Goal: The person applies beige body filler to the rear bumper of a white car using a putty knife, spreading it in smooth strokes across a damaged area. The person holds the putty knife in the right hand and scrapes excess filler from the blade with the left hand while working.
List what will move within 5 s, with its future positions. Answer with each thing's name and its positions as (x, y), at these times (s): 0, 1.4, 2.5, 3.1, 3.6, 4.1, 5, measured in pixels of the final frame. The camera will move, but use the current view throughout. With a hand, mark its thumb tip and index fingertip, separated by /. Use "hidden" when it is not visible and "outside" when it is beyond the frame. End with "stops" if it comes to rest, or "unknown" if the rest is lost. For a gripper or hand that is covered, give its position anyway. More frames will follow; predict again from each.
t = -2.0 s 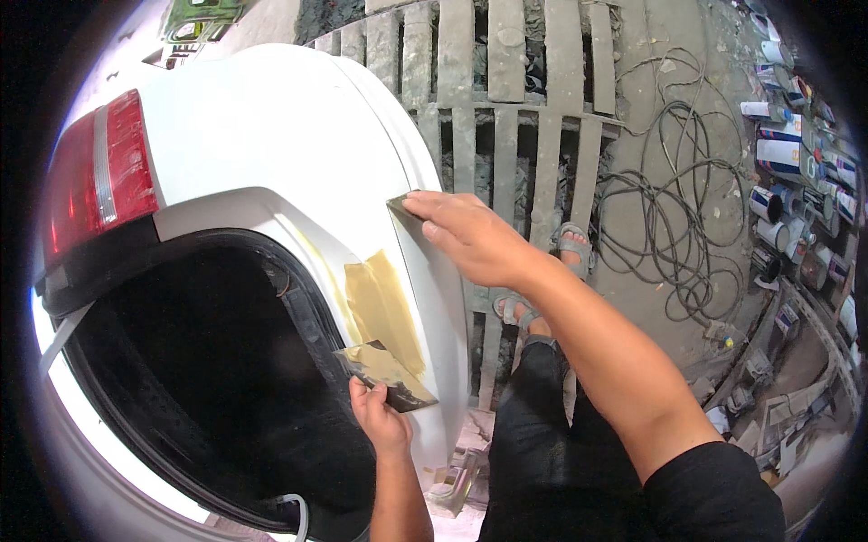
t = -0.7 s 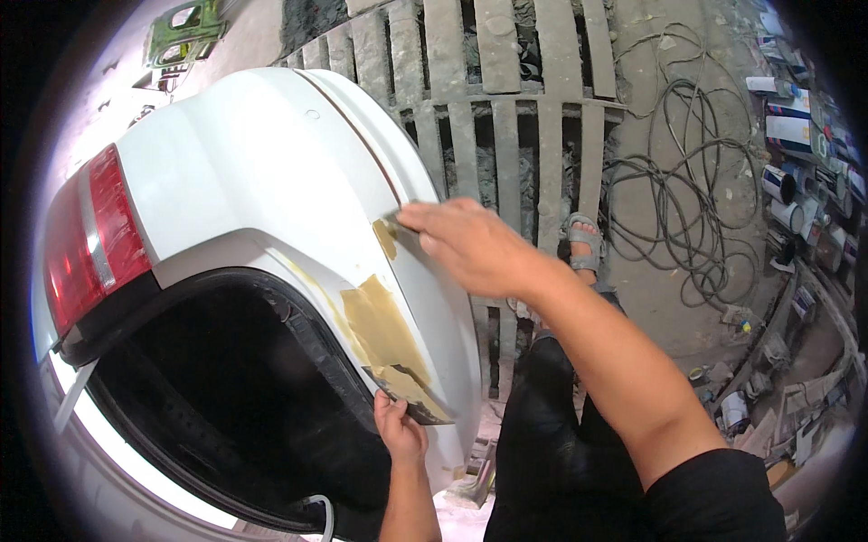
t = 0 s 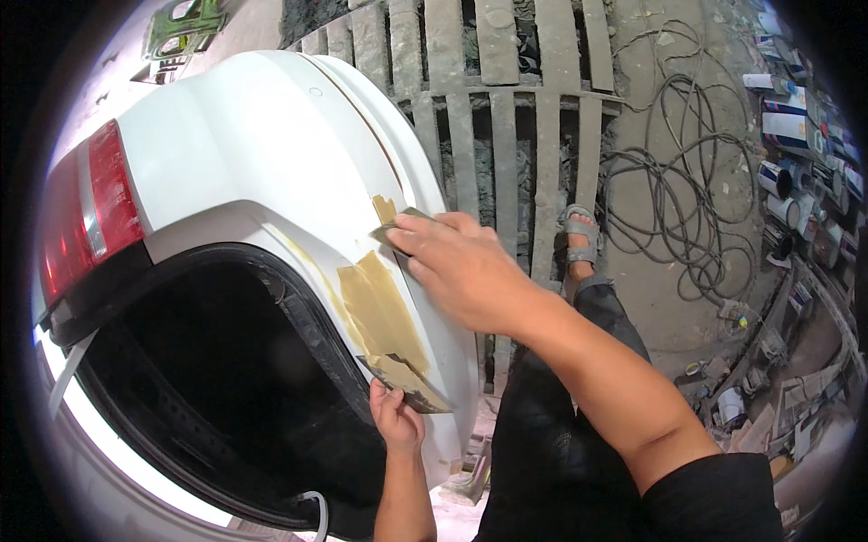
metal putty plate loaded with beige filler: (403, 382) (401, 383) (406, 382) (382, 353) (344, 354) (373, 373) (380, 374)
flat metal putty scraper: (397, 230) (417, 192) (390, 175) (398, 293) (413, 229) (390, 222) (379, 225)
left hand: (395, 391)/(391, 364) (398, 393)/(393, 368) (399, 392)/(394, 366) (388, 370)/(372, 343) (358, 383)/(348, 365) (379, 394)/(366, 374) (384, 394)/(373, 374)
right hand: (421, 269)/(397, 234) (436, 243)/(400, 212) (416, 221)/(378, 191) (445, 344)/(389, 318) (445, 279)/(407, 243) (412, 263)/(385, 234) (398, 269)/(364, 233)

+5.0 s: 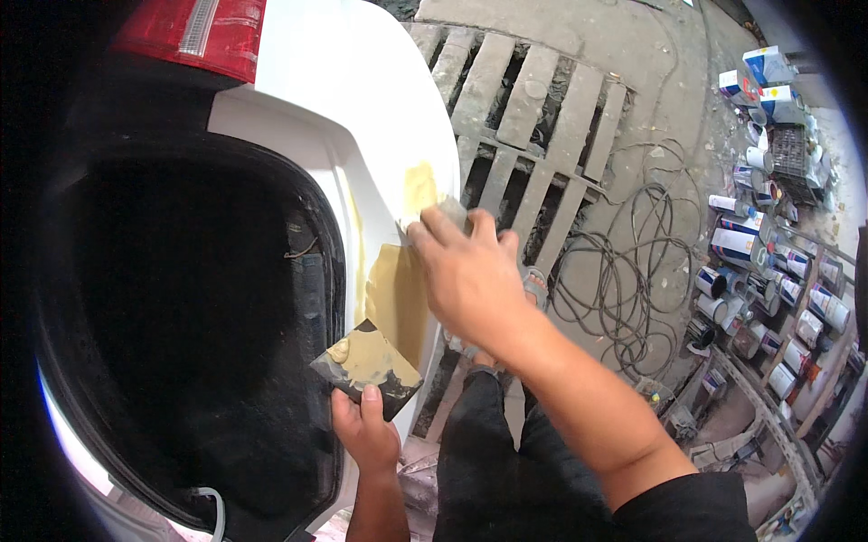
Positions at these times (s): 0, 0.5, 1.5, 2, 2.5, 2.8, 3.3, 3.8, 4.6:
metal putty plate loaded with beige filler: (366, 367) (365, 367) (374, 372) (370, 370) (373, 369) (382, 368) (402, 386) (451, 472) (547, 515)
flat metal putty scraper: (437, 221) (441, 194) (449, 183) (459, 233) (439, 249) (447, 195) (454, 365) (550, 459) (624, 520)
left hand: (368, 389)/(357, 367) (368, 389)/(354, 362) (371, 387)/(351, 350) (365, 384)/(345, 348) (368, 385)/(347, 346) (374, 384)/(355, 344) (395, 399)/(383, 361) (439, 481)/(448, 456) (538, 522)/(551, 503)
right hand: (439, 266)/(417, 223) (453, 234)/(432, 199) (463, 226)/(433, 194) (457, 273)/(434, 241) (447, 285)/(436, 257) (462, 222)/(449, 192) (481, 408)/(455, 380) (558, 474)/(554, 444) (631, 530)/(629, 505)

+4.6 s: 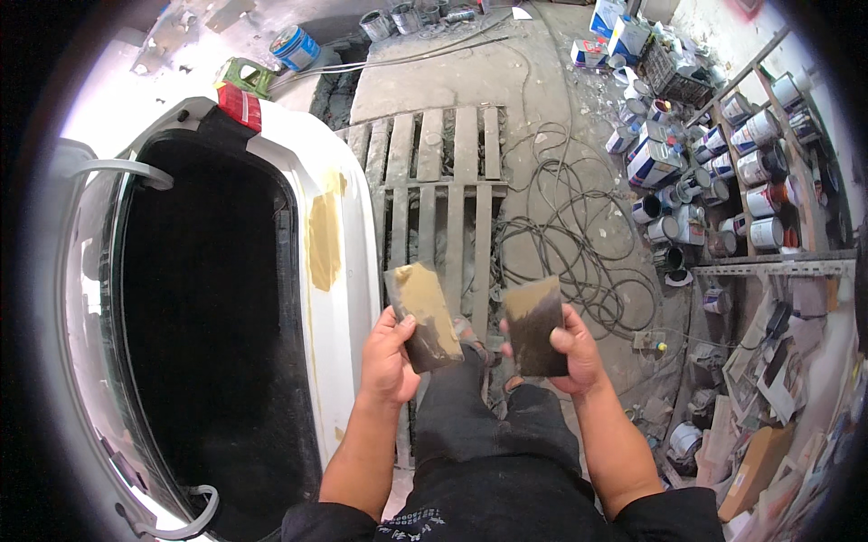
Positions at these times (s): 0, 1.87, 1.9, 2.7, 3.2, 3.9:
metal putty plate loaded with beige filler: (423, 316) (451, 238) (484, 241) (723, 364) (693, 365) (686, 364)
flat metal putty scraper: (536, 327) (532, 288) (556, 285) (744, 328) (705, 322) (693, 320)
left hand: (410, 316)/(418, 297) (441, 241)/(440, 220) (477, 243)/(477, 221) (725, 360)/(725, 354) (696, 363)/(693, 351) (688, 366)/(683, 349)
right hand: (551, 333)/(532, 309) (534, 313)/(520, 281) (558, 311)/(550, 276) (740, 389)/(741, 388) (753, 363)/(774, 364) (770, 367)/(775, 363)

